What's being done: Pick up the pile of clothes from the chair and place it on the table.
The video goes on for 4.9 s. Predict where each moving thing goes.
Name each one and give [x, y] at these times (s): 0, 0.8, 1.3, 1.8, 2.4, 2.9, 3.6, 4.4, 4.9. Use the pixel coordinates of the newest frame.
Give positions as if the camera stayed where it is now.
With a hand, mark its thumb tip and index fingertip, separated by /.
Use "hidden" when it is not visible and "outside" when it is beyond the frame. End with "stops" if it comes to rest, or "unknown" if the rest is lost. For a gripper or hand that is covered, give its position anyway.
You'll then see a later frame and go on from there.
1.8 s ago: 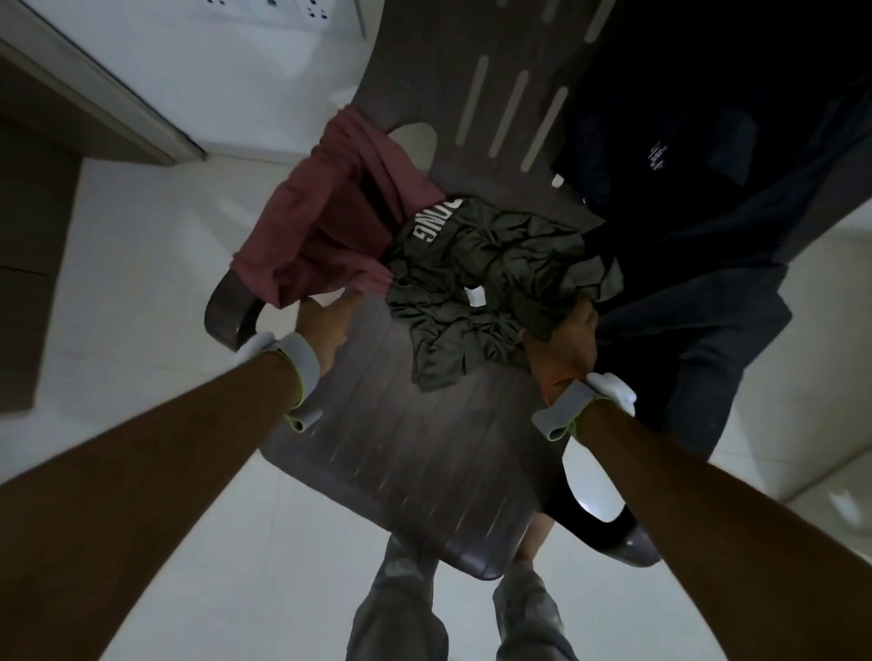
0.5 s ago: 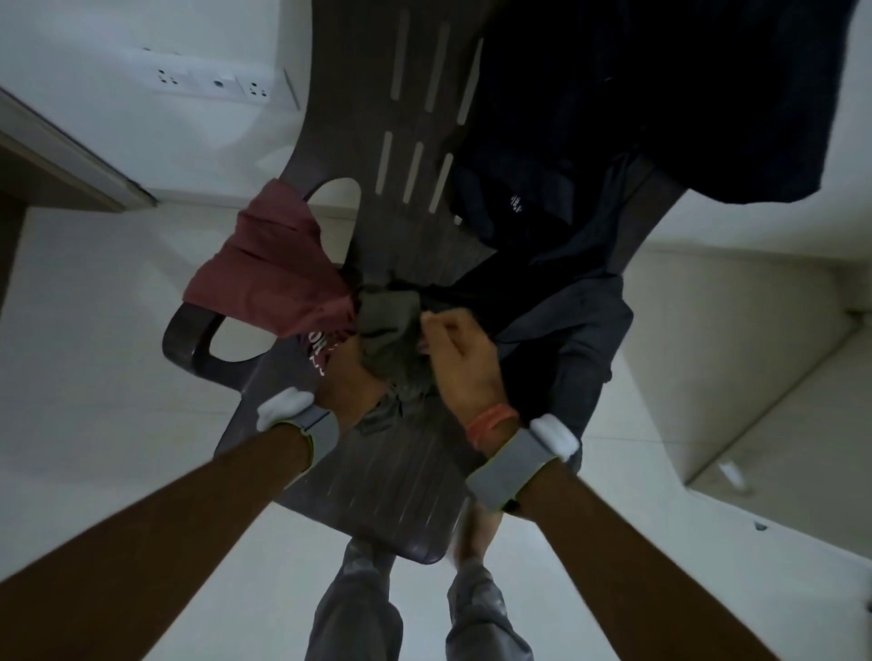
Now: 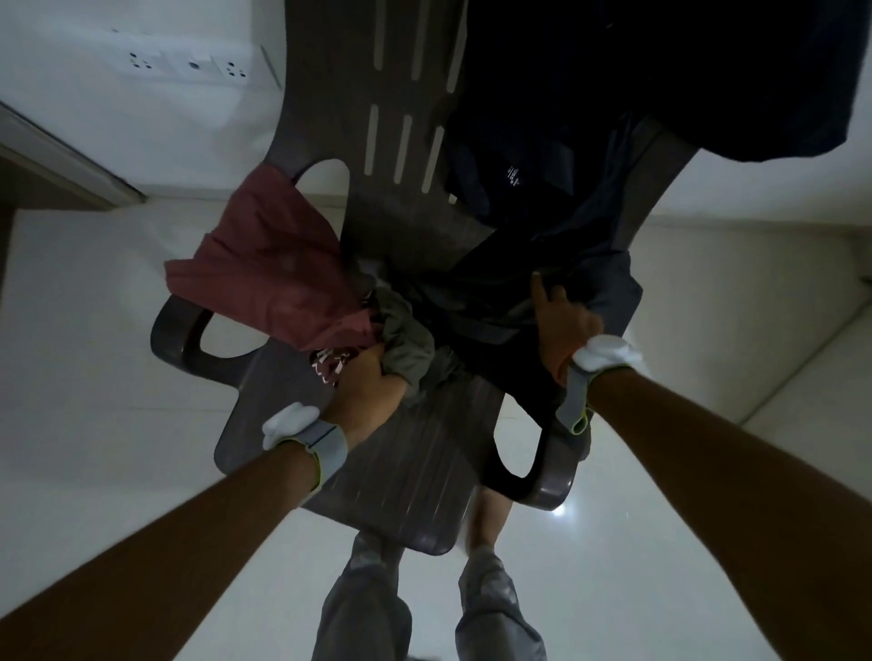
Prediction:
pile of mixed clothes: [416, 307] [426, 285] [439, 299] [430, 302] [496, 256] hidden hidden hidden hidden
dark gray shirt: [559, 313] [552, 310] [497, 355] [498, 346] [713, 553] hidden hidden hidden hidden
left hand: [403, 362]/[406, 377] [433, 357]/[418, 318] [417, 323]/[413, 299] [399, 315]/[405, 299] [525, 306]/[433, 69] unknown
right hand: [545, 321]/[541, 276] [396, 311]/[414, 329] [510, 232]/[545, 221] [548, 203]/[549, 209] [506, 177]/[564, 247] unknown

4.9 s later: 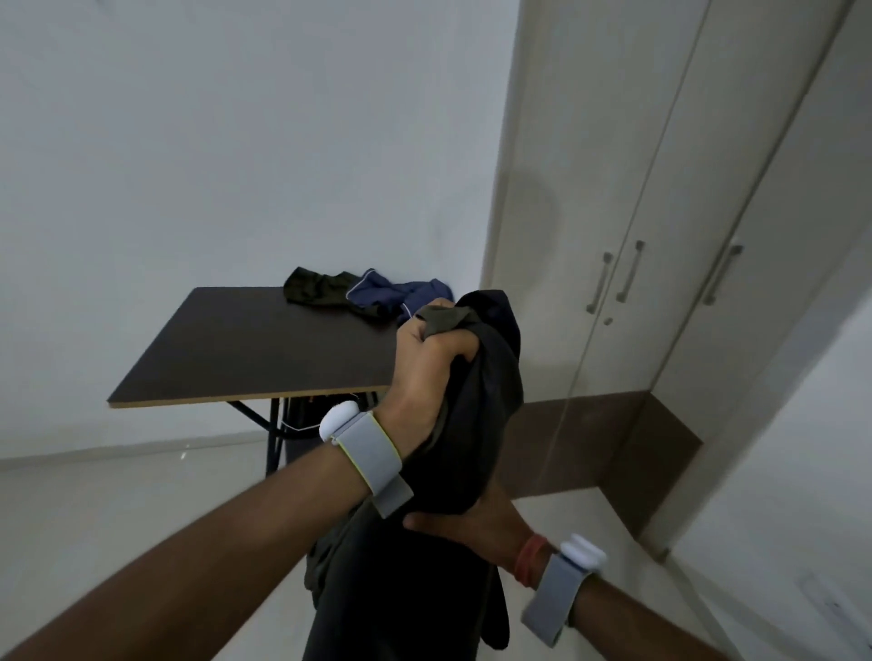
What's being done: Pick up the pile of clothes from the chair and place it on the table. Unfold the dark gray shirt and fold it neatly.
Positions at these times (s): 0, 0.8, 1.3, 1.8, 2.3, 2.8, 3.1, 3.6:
pile of mixed clothes: [429, 484] [385, 249] [388, 216] [409, 201] [405, 269] [397, 271] [392, 270] [393, 281]
dark gray shirt: [429, 504] [381, 257] [384, 222] [410, 213] [413, 260] [404, 256] [400, 232] [395, 215]
left hand: [473, 355]/[459, 343] [369, 151]/[367, 149] [370, 137]/[370, 135] [386, 136]/[389, 134] [389, 229]/[395, 224] [384, 228]/[376, 232] [381, 220]/[375, 215] [385, 187]/[389, 186]
right hand: [406, 525]/[433, 448] [393, 231]/[402, 218] [408, 186]/[415, 181] [411, 171]/[440, 156] [387, 231]/[394, 219] [402, 217]/[406, 221] [401, 193]/[404, 199] [384, 193]/[395, 181]

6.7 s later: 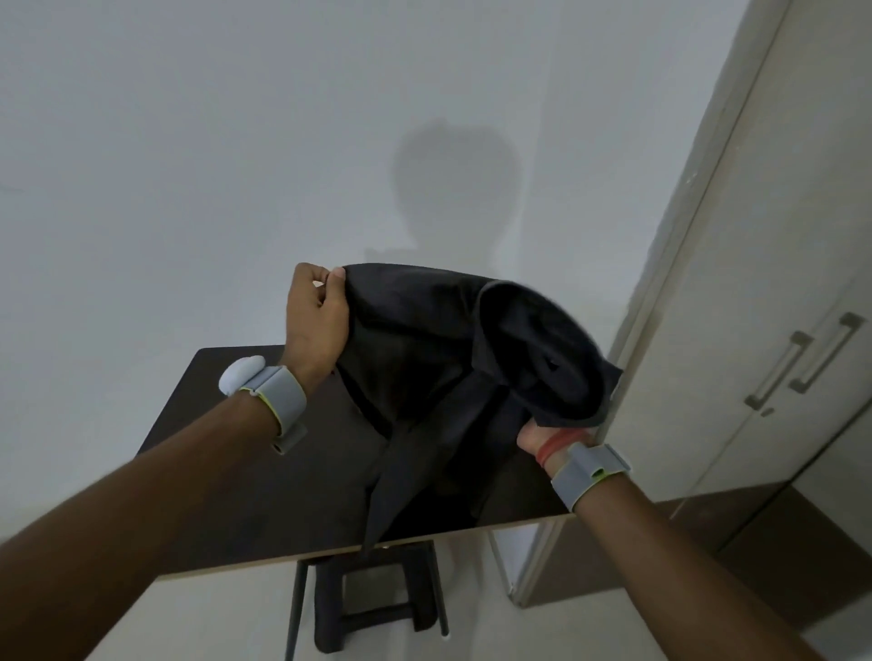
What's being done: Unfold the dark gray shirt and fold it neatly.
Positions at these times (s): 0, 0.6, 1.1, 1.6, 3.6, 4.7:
dark gray shirt: [456, 375] [262, 493] [146, 629] outside [321, 657] outside
left hand: [338, 269]/[338, 288] [231, 391]/[236, 409] [42, 488]/[44, 493] [127, 466]/[141, 474] [261, 532]/[253, 550] [214, 539]/[237, 481]

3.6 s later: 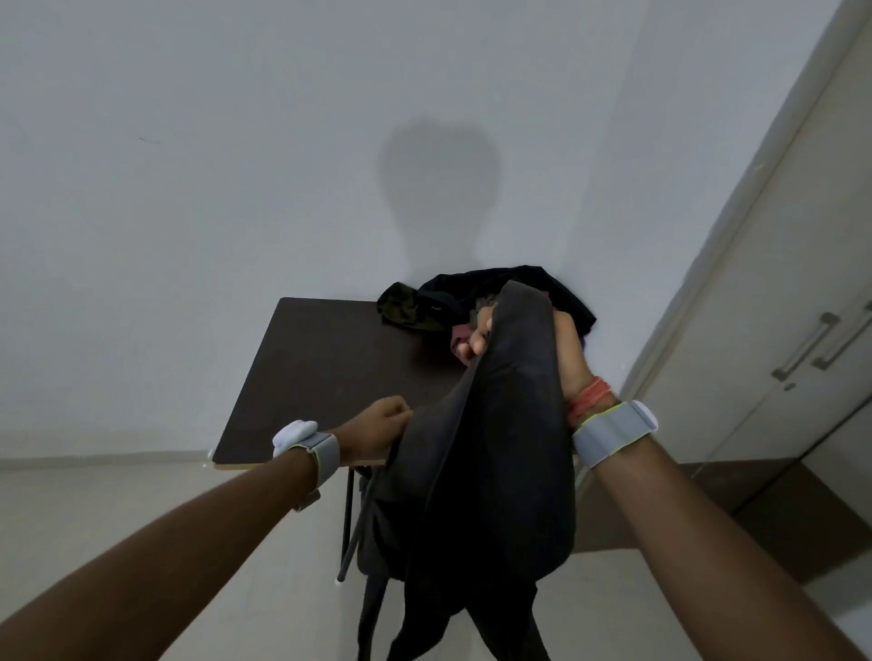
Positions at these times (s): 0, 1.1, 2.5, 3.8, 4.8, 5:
dark gray shirt: [484, 477] [409, 487] [396, 505] [390, 500] [436, 502] [434, 490]
left hand: [408, 413]/[405, 424] [401, 399]/[405, 367] [473, 330]/[454, 349] [484, 394]/[489, 398] [429, 386]/[439, 389] [432, 360]/[434, 376]
right hand: [503, 317]/[494, 333] [454, 362]/[447, 358] [450, 378]/[442, 344] [466, 355]/[458, 355] [482, 363]/[461, 358] [489, 371]/[472, 363]

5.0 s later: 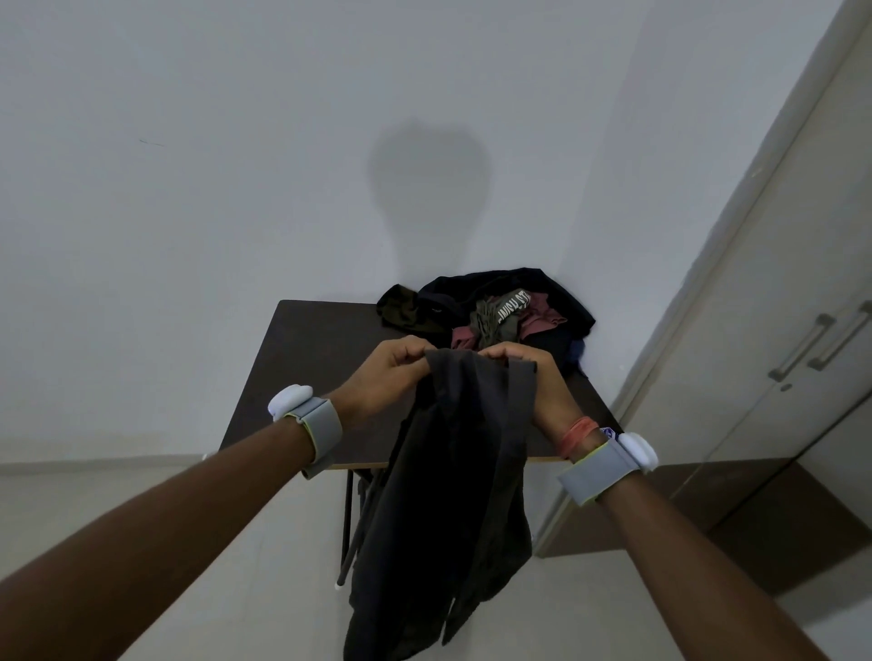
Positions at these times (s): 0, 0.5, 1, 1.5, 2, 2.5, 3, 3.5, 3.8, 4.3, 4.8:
dark gray shirt: [443, 491] [410, 483] [417, 483] [437, 484] [416, 473] [416, 511] [421, 451] [401, 388] [380, 379] [363, 378] [363, 356]
left hand: [440, 361]/[442, 377] [450, 365]/[427, 376] [439, 388]/[438, 383] [348, 422]/[363, 422] [294, 404]/[305, 395] [289, 431]/[283, 426] [265, 382]/[266, 382] [245, 324]/[248, 330] [269, 308]/[268, 314] [266, 308]/[269, 314] [274, 304]/[278, 308]
right hand: [496, 373]/[479, 364] [507, 410]/[475, 365] [457, 385]/[450, 380] [495, 360]/[490, 353] [522, 391]/[524, 391] [514, 455]/[523, 459] [531, 367]/[535, 367] [513, 295]/[514, 294] [486, 291]/[477, 299] [451, 296]/[447, 284] [430, 281]/[437, 270]

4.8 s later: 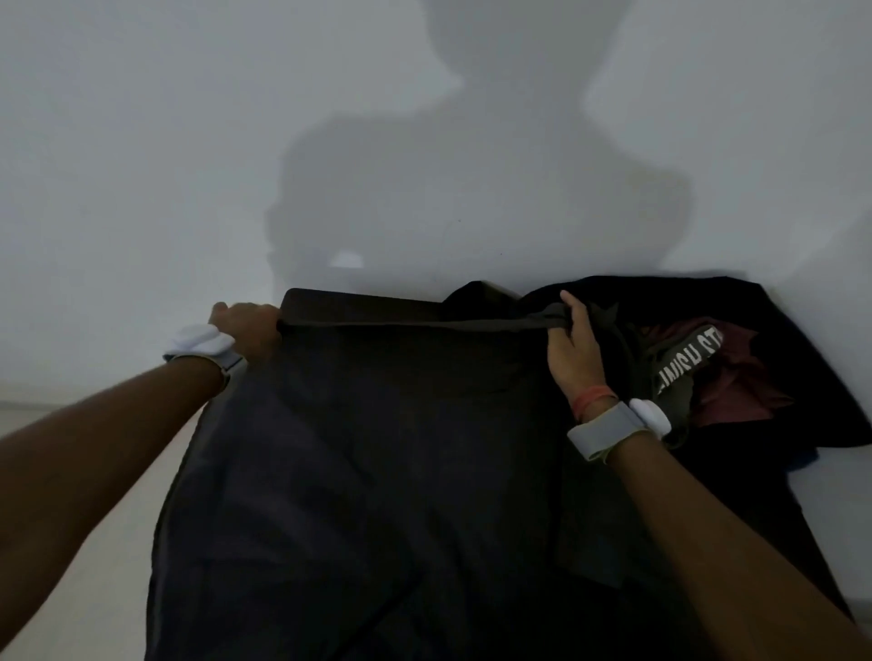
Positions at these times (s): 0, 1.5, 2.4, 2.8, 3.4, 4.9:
dark gray shirt: [409, 491] [411, 516] [411, 516] [411, 516] [415, 512] [424, 497]
left hand: [263, 337]/[271, 343] [321, 441]/[316, 384] [360, 587]/[371, 521] [374, 659]/[388, 564] [399, 615]/[405, 529] [317, 651]/[371, 592]
right hand: [550, 324]/[564, 294] [537, 454]/[545, 414] [560, 610]/[579, 582] [578, 645]/[619, 622] [591, 534]/[602, 542] outside/[532, 648]

